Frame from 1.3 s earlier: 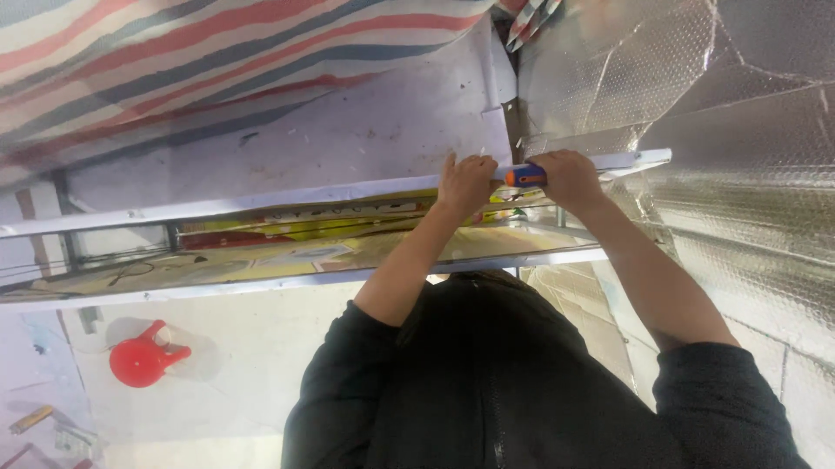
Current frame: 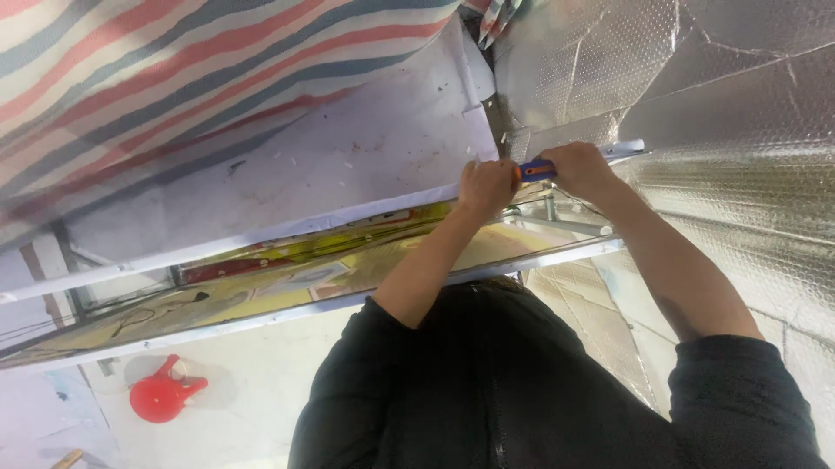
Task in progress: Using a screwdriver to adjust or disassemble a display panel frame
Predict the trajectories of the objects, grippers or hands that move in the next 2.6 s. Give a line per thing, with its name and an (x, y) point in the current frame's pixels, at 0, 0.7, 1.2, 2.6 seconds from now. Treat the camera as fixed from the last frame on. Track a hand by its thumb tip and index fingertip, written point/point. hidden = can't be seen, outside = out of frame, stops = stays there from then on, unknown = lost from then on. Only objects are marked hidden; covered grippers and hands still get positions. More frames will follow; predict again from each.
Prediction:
blue and orange screwdriver: (545, 169) (532, 155) (519, 155) (188, 246)
left hand: (516, 180)/(511, 177) (467, 223)/(484, 183) (392, 244)/(380, 205) (153, 265)/(139, 251)
right hand: (550, 178)/(544, 163) (531, 171)/(535, 159) (517, 176)/(525, 163) (195, 246)/(197, 240)

